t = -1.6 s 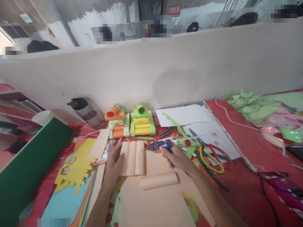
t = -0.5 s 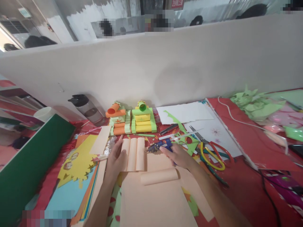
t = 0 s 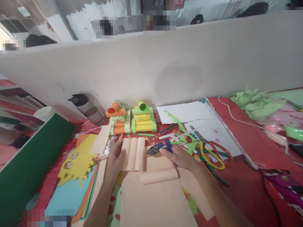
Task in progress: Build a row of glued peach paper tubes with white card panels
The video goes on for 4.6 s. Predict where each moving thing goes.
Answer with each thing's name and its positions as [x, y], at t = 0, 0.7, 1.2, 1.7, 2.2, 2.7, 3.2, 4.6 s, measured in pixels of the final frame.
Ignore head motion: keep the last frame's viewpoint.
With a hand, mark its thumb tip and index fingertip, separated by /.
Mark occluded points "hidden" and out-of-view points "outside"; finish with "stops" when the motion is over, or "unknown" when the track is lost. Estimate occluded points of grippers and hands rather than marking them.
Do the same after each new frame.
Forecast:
single peach paper tube: [160, 176] [160, 176] [160, 176] [160, 176] [160, 176] [160, 176] [160, 176] [155, 181]
blue hot glue gun: [161, 148] [161, 149] [161, 154] [160, 156] [161, 151] [161, 148] [170, 139] [175, 135]
right hand: [160, 149]/[170, 158] [160, 151]/[169, 158] [160, 160]/[166, 163] [161, 160]/[168, 163] [161, 155]/[169, 159] [161, 152]/[169, 157] [168, 142]/[169, 148] [161, 190]/[153, 180]

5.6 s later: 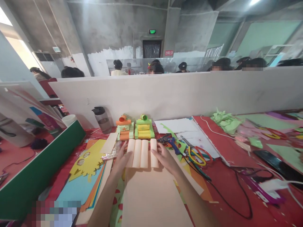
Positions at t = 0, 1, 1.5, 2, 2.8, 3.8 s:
row of glued peach paper tubes: [140, 153] [140, 154] [139, 162] [137, 189] [138, 203] [138, 213]
right hand: [152, 149]/[153, 144] [151, 151]/[151, 142] [146, 161]/[145, 151] [147, 158]/[149, 147] [147, 159]/[147, 148] [144, 172]/[146, 156]

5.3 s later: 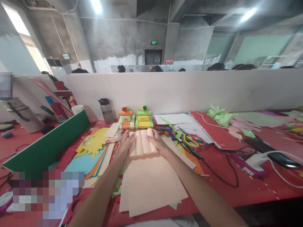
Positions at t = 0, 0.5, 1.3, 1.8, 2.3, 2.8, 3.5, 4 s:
row of glued peach paper tubes: [143, 143] [146, 146] [146, 148] [140, 151] stops
thin wooden stick: hidden [121, 131] [124, 135] [124, 135] [128, 136] [140, 134] [141, 136] [140, 120]
left hand: [134, 133]/[132, 130] [121, 131]/[121, 129] [118, 147]/[120, 142] [122, 148]/[119, 148] [127, 139]/[126, 140] [130, 136]/[135, 134] [133, 136]/[135, 138] [135, 121]/[134, 123]
right hand: [147, 136]/[148, 129] [152, 139]/[151, 129] [155, 134]/[154, 136] [157, 142]/[157, 141] [149, 147]/[152, 144] [155, 136]/[150, 133] [149, 135]/[148, 137] [146, 121]/[148, 122]

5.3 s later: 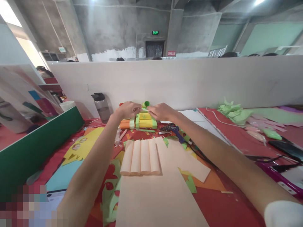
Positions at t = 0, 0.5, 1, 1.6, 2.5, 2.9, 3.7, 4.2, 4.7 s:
row of glued peach paper tubes: [141, 157] [141, 157] [140, 158] [146, 146] [154, 152] [154, 153] [152, 155] stops
thin wooden stick: [144, 109] [142, 143] [143, 172] [145, 133] [152, 130] [151, 137] [152, 140] stops
left hand: [141, 111]/[139, 113] [139, 122]/[138, 125] unknown
right hand: [150, 112]/[149, 112] [150, 146]/[152, 143] [153, 171]/[156, 163] [165, 140]/[168, 137] [168, 130]/[169, 135] [167, 135]/[170, 140] [166, 139]/[171, 143] [167, 142]/[170, 144] [166, 143]/[169, 144]

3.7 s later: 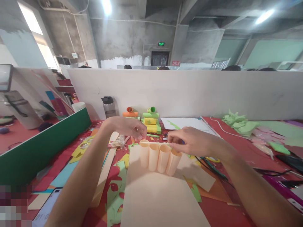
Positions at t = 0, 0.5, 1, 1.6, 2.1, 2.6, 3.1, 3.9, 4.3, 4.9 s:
left hand: [141, 139]/[142, 140] [142, 140]/[142, 140] [145, 141]/[142, 143] [144, 141]/[140, 143] [143, 142]/[140, 143] [141, 136]/[138, 137] [126, 139]/[125, 138] [130, 140]/[130, 139] [137, 133]/[132, 137] [138, 131]/[137, 131]
right hand: [173, 144]/[178, 148] [174, 146]/[176, 149] [173, 147]/[175, 149] [172, 145]/[172, 147] stops

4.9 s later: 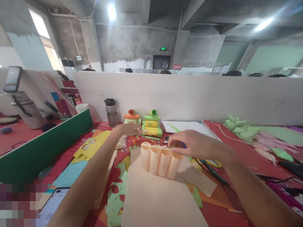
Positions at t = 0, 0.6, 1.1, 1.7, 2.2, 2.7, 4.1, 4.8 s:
thin wooden stick: [160, 147] [170, 150] stops
green pen: [151, 138] [151, 138] [156, 139] [151, 130] [160, 132] [165, 135] [176, 118] [165, 134]
left hand: [140, 133]/[138, 134] [142, 135]/[138, 136] [146, 139]/[150, 139] [150, 135]/[148, 136] [155, 134]/[153, 136] [160, 137]/[159, 139] [143, 135]/[142, 137] [145, 144]/[145, 145]
right hand: [173, 148]/[173, 150] [172, 132]/[174, 135] [173, 131]/[175, 135] [174, 131]/[176, 134] [170, 132]/[168, 130] [161, 136]/[162, 138] [182, 116]/[195, 120] [161, 130]/[169, 132]

